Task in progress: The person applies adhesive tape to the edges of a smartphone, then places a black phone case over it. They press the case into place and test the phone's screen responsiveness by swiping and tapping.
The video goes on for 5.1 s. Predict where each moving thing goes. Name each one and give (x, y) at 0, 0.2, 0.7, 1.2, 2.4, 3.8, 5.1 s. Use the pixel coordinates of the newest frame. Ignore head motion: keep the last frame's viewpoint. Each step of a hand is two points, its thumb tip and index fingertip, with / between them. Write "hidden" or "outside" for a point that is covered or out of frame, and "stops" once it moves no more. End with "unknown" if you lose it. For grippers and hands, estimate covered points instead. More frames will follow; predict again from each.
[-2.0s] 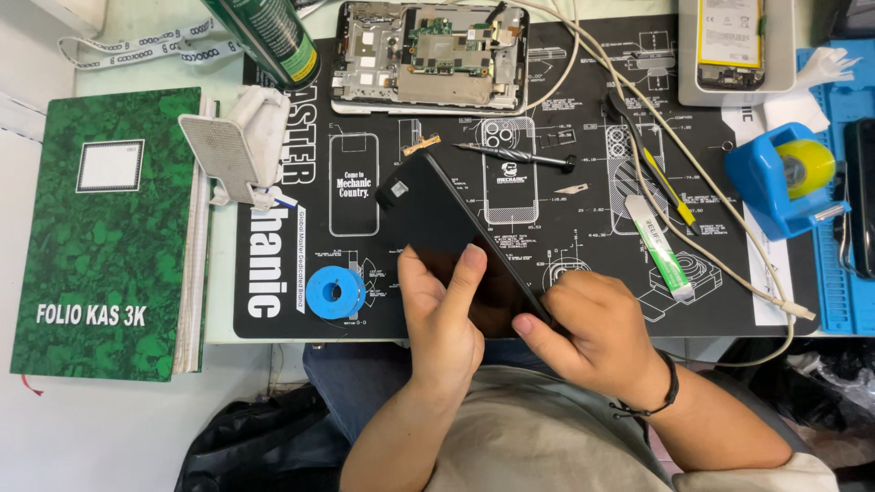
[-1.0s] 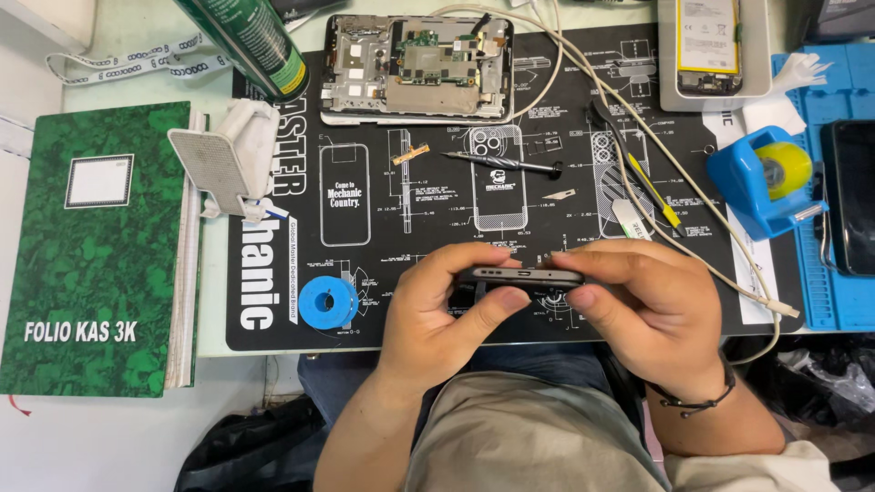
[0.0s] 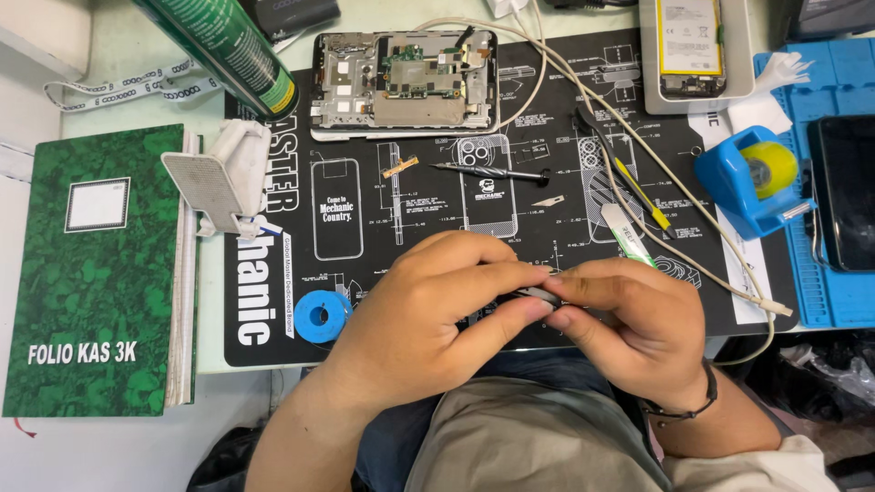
black smartphone: (520, 298) (529, 299) (510, 279) (506, 272) (474, 262) (560, 278) (569, 289)
left hand: (529, 309)/(539, 277) (537, 314)/(554, 293) (528, 301)/(517, 235) (507, 265)/(501, 239) (471, 239)/(467, 226) (519, 307)/(539, 279) (521, 318)/(537, 298)
right hand: (553, 313)/(562, 285) (550, 314)/(565, 297) (549, 303)/(567, 278) (523, 279)/(574, 294) (503, 305)/(558, 318) (634, 275)/(616, 169) (620, 311)/(604, 176)

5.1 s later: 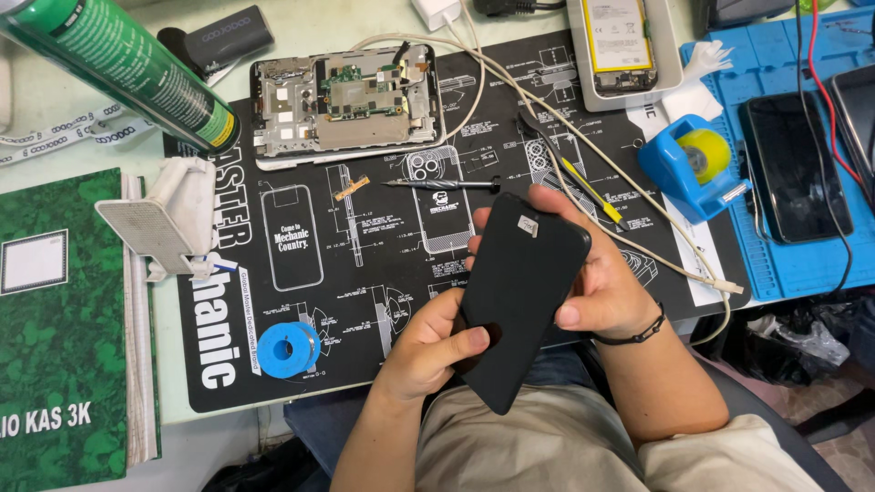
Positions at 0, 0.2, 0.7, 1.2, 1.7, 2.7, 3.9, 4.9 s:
black smartphone: (520, 301) (526, 300) (469, 235) (468, 240) (465, 239) (458, 235) (512, 209) outside
left hand: (482, 334)/(496, 311) (484, 332)/(495, 315) (473, 281)/(462, 248) (421, 261)/(469, 252) (418, 260)/(468, 250) (414, 261)/(468, 241) (421, 278)/(489, 237) (412, 275)/(473, 241)
right hand: (564, 321)/(533, 189) (563, 338)/(541, 174) (515, 254)/(523, 202) (514, 257)/(524, 219) (511, 257)/(516, 225) (503, 264)/(510, 214) (497, 291)/(562, 188) (868, 113)/outside

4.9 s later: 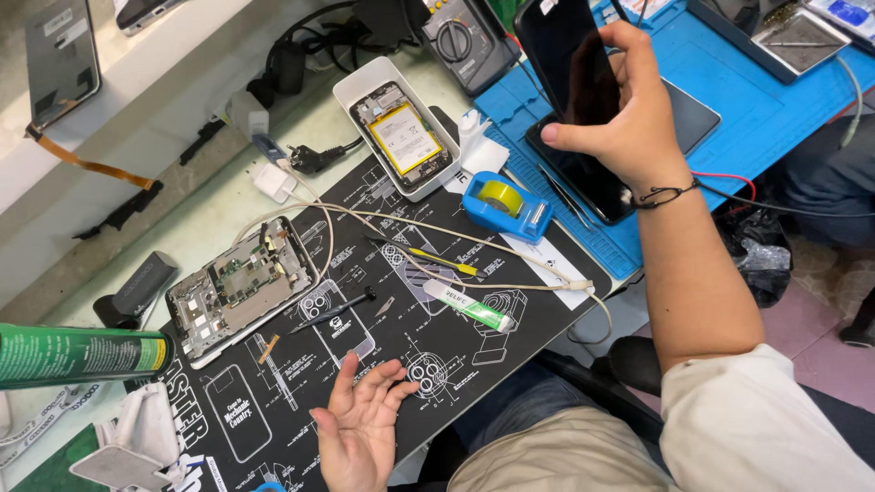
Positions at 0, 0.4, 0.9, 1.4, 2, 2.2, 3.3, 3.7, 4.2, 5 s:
black smartphone: (571, 61) (571, 64) (575, 69) (574, 74) (546, 99) (483, 175) (337, 346) (340, 342) stops
right hand: (545, 137)/(598, 45) (549, 139)/(629, 32) (550, 140)/(628, 35) (546, 142)/(614, 39) (529, 173)/(603, 68) (479, 244)/(531, 128) (379, 391)/(364, 312) (386, 381)/(371, 307) (392, 369)/(374, 311) (397, 359)/(390, 304)

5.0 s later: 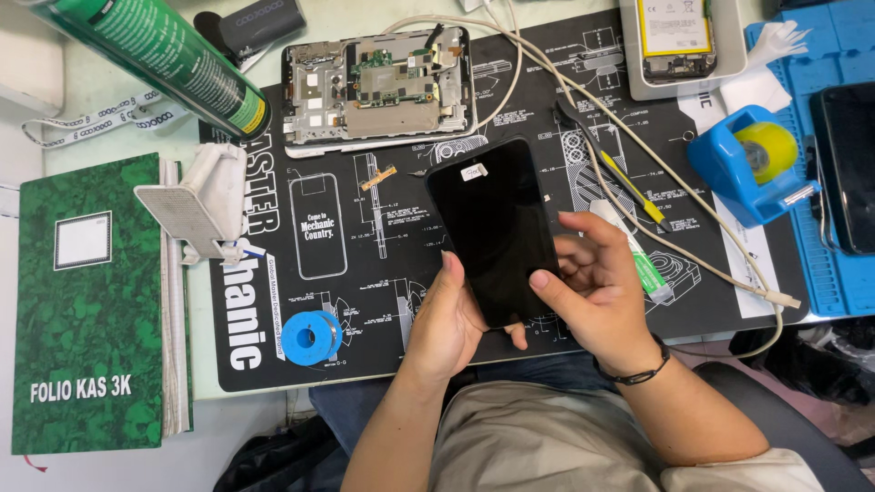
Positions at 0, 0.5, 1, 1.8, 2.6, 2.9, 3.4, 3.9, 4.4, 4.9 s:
black smartphone: (495, 234) (495, 232) (493, 232) (535, 236) (546, 228) (543, 228) (541, 228) (532, 233) stops
left hand: (443, 252)/(517, 249) (443, 252)/(516, 248) (442, 252)/(515, 248) (492, 292)/(527, 286) (465, 275)/(524, 243) (470, 274)/(525, 246) (468, 273)/(523, 251) (469, 277)/(520, 257) stops
right hand: (539, 280)/(567, 216) (539, 281)/(567, 213) (538, 280)/(563, 213) (496, 305)/(579, 205) (515, 306)/(578, 196) (513, 308)/(573, 200) (511, 312)/(569, 199) stops

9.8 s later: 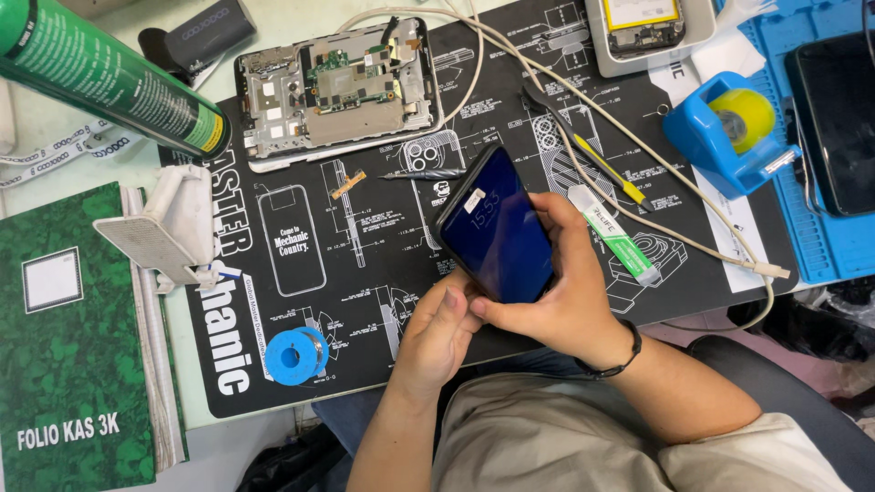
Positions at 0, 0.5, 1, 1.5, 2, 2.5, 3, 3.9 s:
black smartphone: (495, 227) (494, 226) (477, 232) (541, 284) (443, 238) (362, 255) (361, 242) (354, 266)
left hand: (445, 286)/(498, 254) (447, 288)/(499, 254) (460, 274)/(489, 254) (503, 333)/(494, 295) (422, 262)/(419, 226) (341, 270)/(336, 227) (341, 263)/(340, 230) (357, 272)/(330, 234)
right hand: (478, 308)/(535, 195) (475, 308)/(536, 194) (485, 309)/(525, 210) (573, 289)/(564, 238) (495, 276)/(508, 235) (516, 244)/(502, 218) (434, 298)/(440, 256) (483, 136)/(482, 114)

